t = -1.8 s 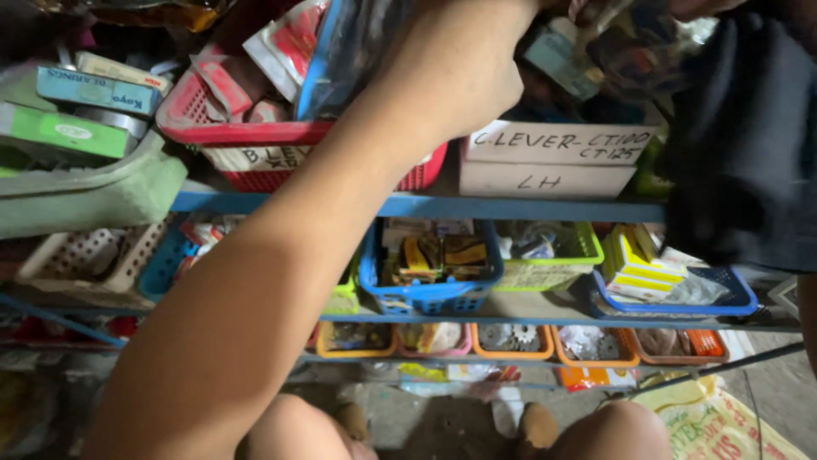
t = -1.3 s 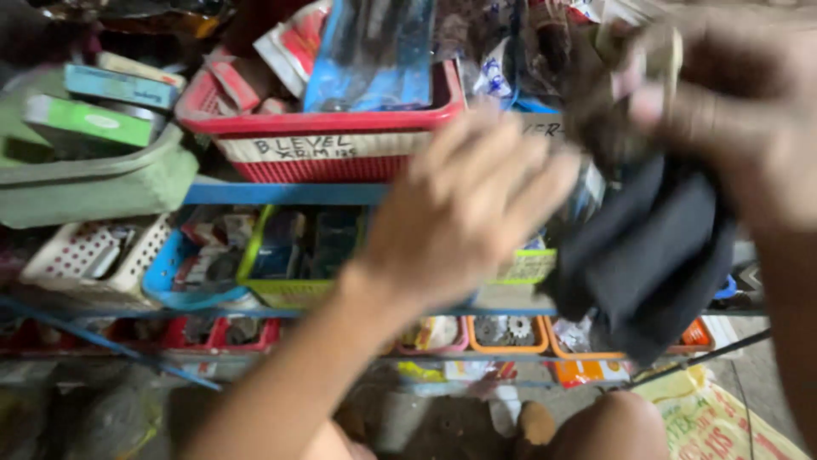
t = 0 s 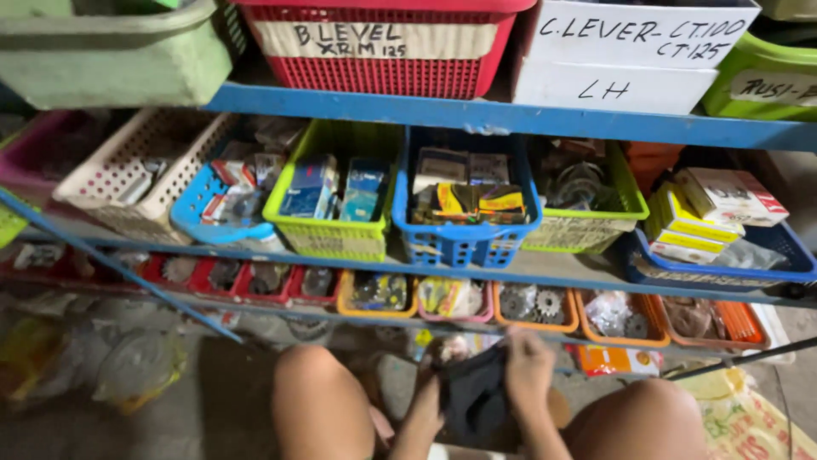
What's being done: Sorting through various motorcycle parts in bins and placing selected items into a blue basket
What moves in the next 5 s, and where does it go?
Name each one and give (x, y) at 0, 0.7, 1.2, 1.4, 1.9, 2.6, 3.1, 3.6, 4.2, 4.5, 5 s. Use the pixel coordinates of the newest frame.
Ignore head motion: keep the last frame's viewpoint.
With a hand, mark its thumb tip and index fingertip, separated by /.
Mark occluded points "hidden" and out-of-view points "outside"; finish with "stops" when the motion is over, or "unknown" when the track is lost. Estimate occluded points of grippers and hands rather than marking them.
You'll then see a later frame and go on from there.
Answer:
black cloth rag: (476, 396) (487, 330) (459, 345) (506, 334) (491, 354) (500, 373) (492, 416) (499, 360) (454, 360) (463, 356) (468, 373)
small part packet in clear plastic wrap: (453, 349) (455, 341) (459, 345) (460, 346) (463, 364) (474, 372) (491, 366) (475, 354) (448, 367) (454, 356) (441, 367)
small blue bearing box: hidden (449, 367) (447, 368) (446, 369) (453, 382) (456, 359) (461, 401) (471, 402) (450, 384) (440, 375) (442, 383)
left hand: (456, 358)/(454, 341) (452, 345)/(457, 327) (447, 349)/(444, 336) (450, 338)/(450, 327) (455, 347)/(455, 341) (472, 363)/(472, 333) (472, 358)/(463, 337) (474, 364)/(468, 342) (462, 367)/(460, 346) (461, 374)/(452, 345) (463, 374)/(458, 345)
right hand: (513, 330)/(503, 335) (485, 325)/(487, 319) (466, 348)/(473, 329) (502, 331)/(506, 325) (476, 362)/(489, 347) (468, 385)/(498, 356) (509, 363)/(513, 347) (503, 383)/(503, 347) (456, 383)/(457, 361) (475, 365)/(475, 350) (474, 385)/(478, 364)

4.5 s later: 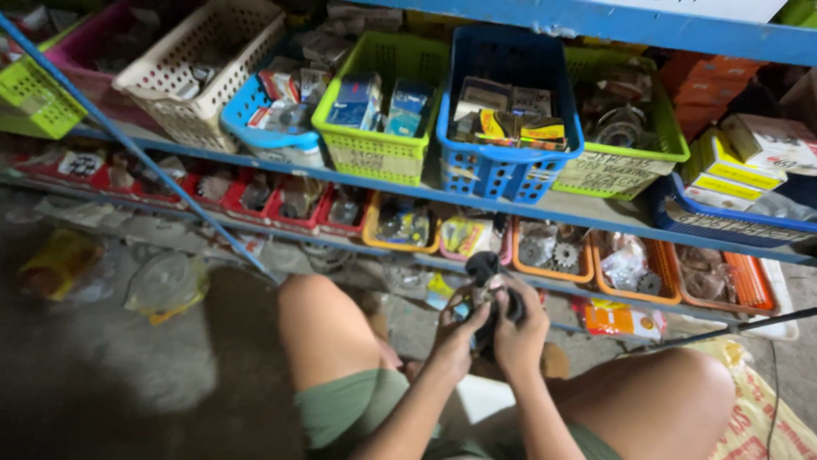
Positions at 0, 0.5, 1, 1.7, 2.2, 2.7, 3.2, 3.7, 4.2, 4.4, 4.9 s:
black cloth rag: (489, 291) (492, 309) (492, 319) (492, 333) (485, 355) (491, 351) (503, 352) (482, 360) (471, 306) (458, 306) (439, 285)
small part packet in clear plastic wrap: (477, 296) (465, 305) (462, 303) (444, 281) (466, 291) (478, 299) (481, 297) (472, 307) (475, 244) (452, 237) (430, 217)
small blue bearing box: (462, 313) (463, 323) (464, 332) (439, 310) (447, 318) (448, 323) (444, 305) (445, 319) (406, 273) (403, 263) (377, 242)
left hand: (484, 312)/(477, 287) (486, 311)/(483, 286) (464, 292)/(457, 282) (427, 277)/(435, 283) (448, 286)/(445, 276) (454, 293)/(458, 282) (461, 300)/(460, 282) (453, 281)/(459, 277) (436, 271)/(431, 249) (430, 258)/(417, 230) (409, 235)/(408, 215)
right hand: (501, 301)/(502, 286) (497, 321)/(503, 300) (491, 314)/(501, 306) (503, 321)/(509, 312) (491, 316)/(492, 299) (502, 301)/(503, 299) (510, 301)/(510, 297) (479, 317)/(487, 321) (482, 261)/(488, 256) (468, 255)/(479, 231) (457, 242)/(462, 219)

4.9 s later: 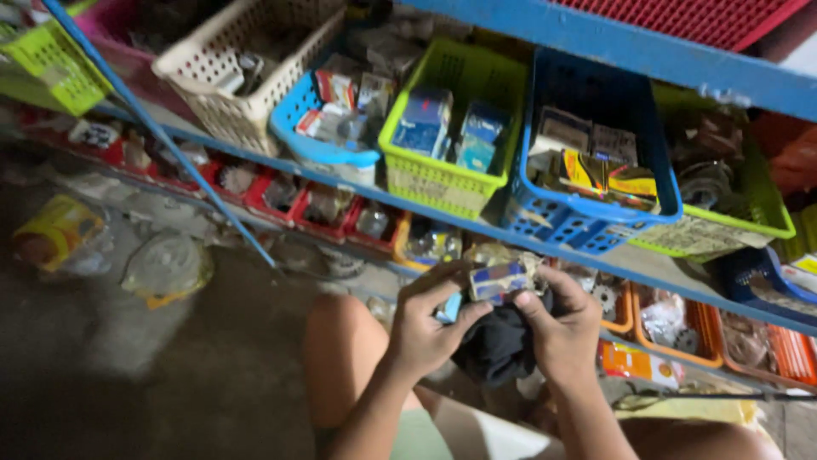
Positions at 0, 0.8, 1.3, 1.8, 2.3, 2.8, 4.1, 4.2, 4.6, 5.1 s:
black cloth rag: (495, 346) (576, 177) (543, 160) (524, 158) (525, 286) (508, 313) (533, 351) (526, 352) (487, 345) (508, 346)
small part packet in clear plastic wrap: (500, 276) (535, 86) hidden hidden hidden hidden hidden hidden hidden hidden
small blue bearing box: (448, 308) (427, 285) (427, 270) (425, 270) (434, 249) hidden hidden hidden hidden hidden
left hand: (487, 306)/(486, 282) (431, 262)/(430, 261) (449, 273)/(445, 266) (424, 266)/(439, 241) (420, 263)/(426, 227) (483, 315)/(501, 310) (505, 344)/(519, 350) (495, 339)/(502, 351) (467, 328)/(479, 341) (498, 340)/(492, 344)
right hand: (520, 301)/(527, 275) (583, 93)/(582, 83) (559, 18)/(564, 4) (533, 39)/(544, 5) (569, 253)/(569, 243) (515, 293)/(525, 281) (541, 331)/(549, 340) (542, 333)/(544, 341) (497, 332)/(496, 320) (521, 336)/(519, 339)

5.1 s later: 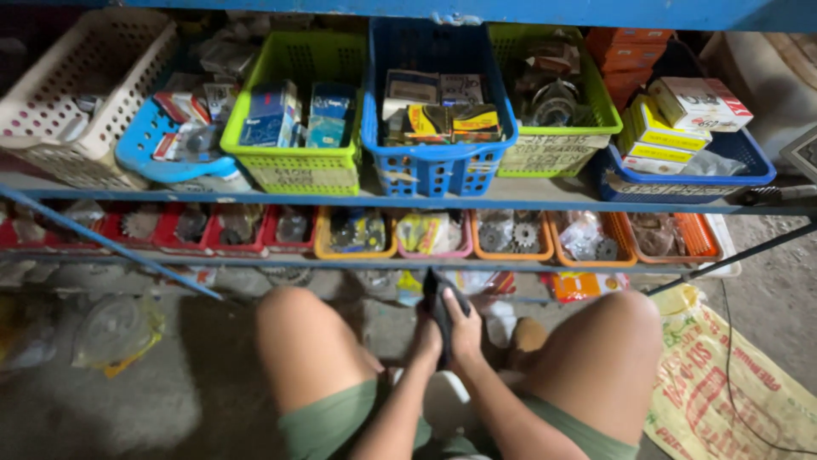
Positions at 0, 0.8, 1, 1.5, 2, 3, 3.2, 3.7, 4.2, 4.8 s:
black cloth rag: (442, 307) (460, 293) (444, 279) (453, 293) (448, 304) (442, 298) (454, 291) (453, 298) (450, 301) (448, 303)
left hand: (431, 303)/(432, 310) (454, 305)/(468, 294) (425, 299)/(443, 296) (431, 304)/(447, 287) (438, 306)/(442, 287) (445, 310)/(446, 298) (438, 305)/(451, 299) (440, 306)/(448, 294) (439, 311)/(449, 305) (423, 303)/(433, 295)
right hand: (449, 294)/(452, 297) (463, 290)/(474, 285) (452, 306)/(454, 293) (459, 302)/(464, 282) (454, 321)/(465, 301) (458, 316)/(465, 294) (467, 308)/(472, 288) (463, 313)/(471, 298) (460, 316)/(468, 304) (450, 325)/(461, 307)

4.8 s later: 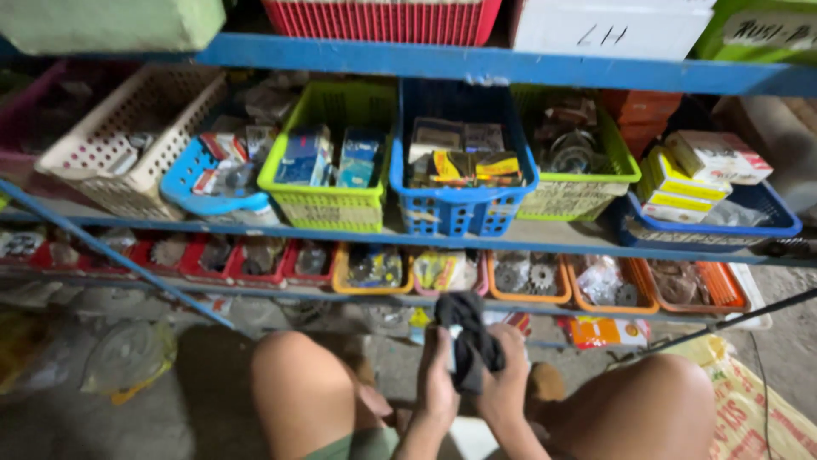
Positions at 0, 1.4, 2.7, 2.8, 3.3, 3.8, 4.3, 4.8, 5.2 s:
black cloth rag: (466, 336) (484, 354) (477, 387) (475, 386) (476, 374) (476, 382) (475, 389) (467, 379) (466, 380)
left hand: (440, 335)/(450, 327) (425, 305)/(441, 302) (456, 314)/(464, 299) (456, 313)/(465, 298) (450, 300)/(461, 293) (478, 323)/(472, 304) (480, 333)/(470, 308) (472, 334)/(469, 307) (453, 324)/(466, 312)
right hand: (468, 359)/(479, 341) (511, 322)/(506, 335) (485, 331)/(480, 331) (484, 331)/(480, 328) (480, 330)/(480, 327) (480, 324)/(479, 324) (484, 327)/(479, 328) (473, 328)/(470, 325) (469, 335)/(471, 328)

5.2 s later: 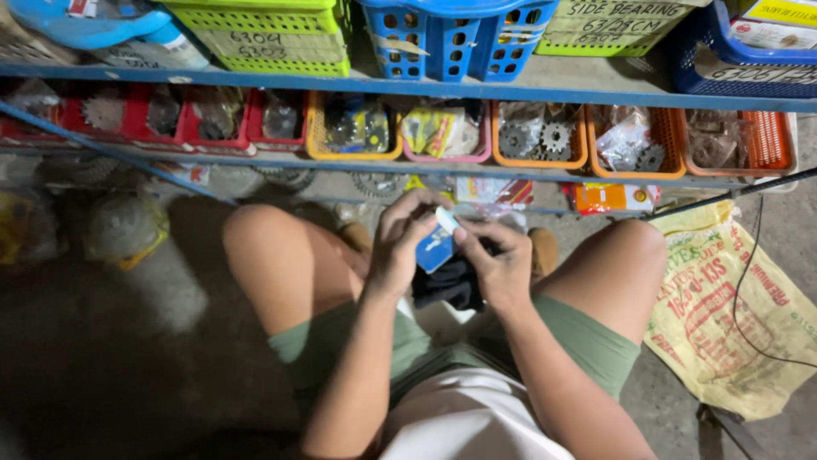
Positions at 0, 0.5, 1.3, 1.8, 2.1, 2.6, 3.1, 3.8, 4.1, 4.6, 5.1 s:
black cloth rag: (448, 284) (450, 286) (457, 279) (454, 291) (409, 317) (357, 258) (354, 280) (368, 313) (378, 305) (359, 293) (389, 293)
small blue bearing box: (435, 241) (434, 242) (439, 240) (448, 253) (389, 258) (294, 144) outside hidden hidden hidden hidden
left hand: (435, 224)/(452, 208) (429, 200)/(440, 203) (435, 190)/(449, 203) (442, 200)/(454, 221) (371, 206)/(382, 233) (293, 183)/(229, 81) outside outside outside (164, 57)/(162, 6) (374, 299)/(354, 267)
right hand: (454, 234)/(458, 225) (456, 239)/(456, 241) (447, 256)/(452, 251) (456, 237)/(457, 222) (397, 252)/(395, 225) (343, 153)/(345, 133) (369, 170)/(352, 169) (371, 229)/(359, 240) (401, 221)/(389, 227) (420, 213)/(362, 232) (414, 260)/(385, 247)

